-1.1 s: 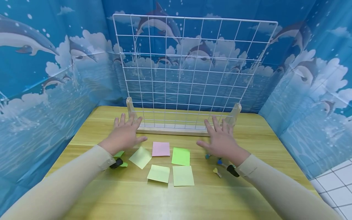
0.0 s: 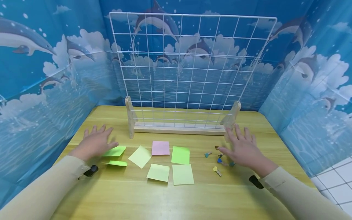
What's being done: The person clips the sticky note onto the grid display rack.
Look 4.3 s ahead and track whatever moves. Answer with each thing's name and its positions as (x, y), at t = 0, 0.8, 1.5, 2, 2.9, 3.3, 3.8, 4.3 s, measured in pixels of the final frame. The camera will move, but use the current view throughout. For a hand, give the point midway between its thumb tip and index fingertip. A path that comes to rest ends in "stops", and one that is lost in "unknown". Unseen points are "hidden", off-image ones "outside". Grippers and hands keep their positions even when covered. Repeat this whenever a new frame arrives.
left hand: (122, 136) (115, 145) (115, 149) (116, 150) (118, 150) (118, 153) (116, 150) (116, 147)
right hand: (228, 137) (242, 144) (248, 151) (246, 153) (248, 156) stops

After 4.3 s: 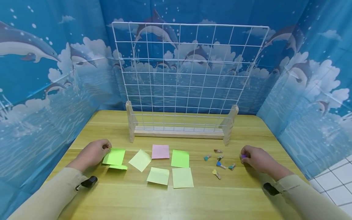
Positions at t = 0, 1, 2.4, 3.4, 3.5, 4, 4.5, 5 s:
bright green sticky note: (114, 157) (117, 139) (136, 105) (144, 97) stops
wooden clip with purple heart: (243, 156) (237, 148) (209, 128) (184, 112) (181, 110) (164, 95) (155, 88) (147, 86)
left hand: (116, 150) (117, 133) (135, 97) (143, 84) stops
right hand: (247, 159) (243, 150) (215, 127) (191, 111) (188, 110) (171, 95) (159, 87) (153, 84)

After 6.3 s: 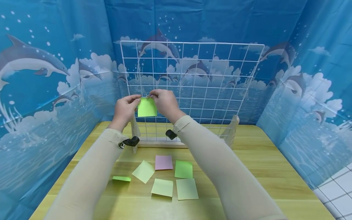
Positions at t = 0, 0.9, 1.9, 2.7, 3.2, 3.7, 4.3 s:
right hand: (155, 95) (154, 94) (153, 94) (153, 94) (154, 94) (160, 98) (177, 106)

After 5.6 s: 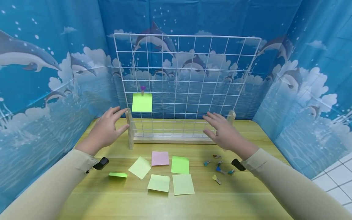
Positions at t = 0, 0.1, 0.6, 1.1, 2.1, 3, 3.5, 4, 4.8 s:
bright green sticky note: (118, 175) (118, 175) (118, 175) (118, 175) (118, 175) (118, 175) (118, 179) (116, 181) (115, 183)
left hand: (134, 117) (134, 119) (133, 128) (133, 137) (132, 152) (131, 164) (130, 170) (128, 172) (127, 176)
right hand: (209, 124) (210, 126) (215, 133) (218, 140) (224, 151) (229, 161) (231, 166) (231, 168) (232, 171)

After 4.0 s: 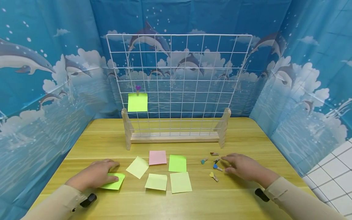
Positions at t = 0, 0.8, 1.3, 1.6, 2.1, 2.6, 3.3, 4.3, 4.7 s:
left hand: (125, 172) (124, 176) (123, 178) (122, 179) (122, 178) (120, 178) stops
right hand: (228, 165) (229, 168) (228, 169) (228, 170) (225, 170) (224, 170) (221, 169) stops

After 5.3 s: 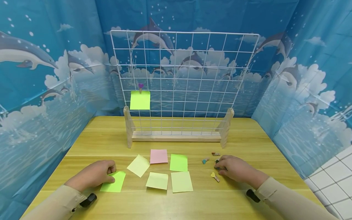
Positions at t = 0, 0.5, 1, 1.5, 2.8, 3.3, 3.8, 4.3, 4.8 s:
bright green sticky note: (113, 182) (114, 181) (114, 181) (114, 178) (136, 142) (147, 126) (156, 112) (159, 105) (160, 102)
wooden clip with yellow heart: (215, 177) (215, 177) (215, 177) (214, 175) (209, 152) (200, 141) (192, 129) (183, 116) (174, 103)
left hand: (119, 178) (119, 177) (119, 174) (120, 169) (138, 134) (148, 118) (157, 98) (160, 90) (161, 89)
right hand: (221, 171) (218, 170) (217, 173) (218, 176) (212, 152) (204, 141) (197, 127) (190, 115) (179, 103)

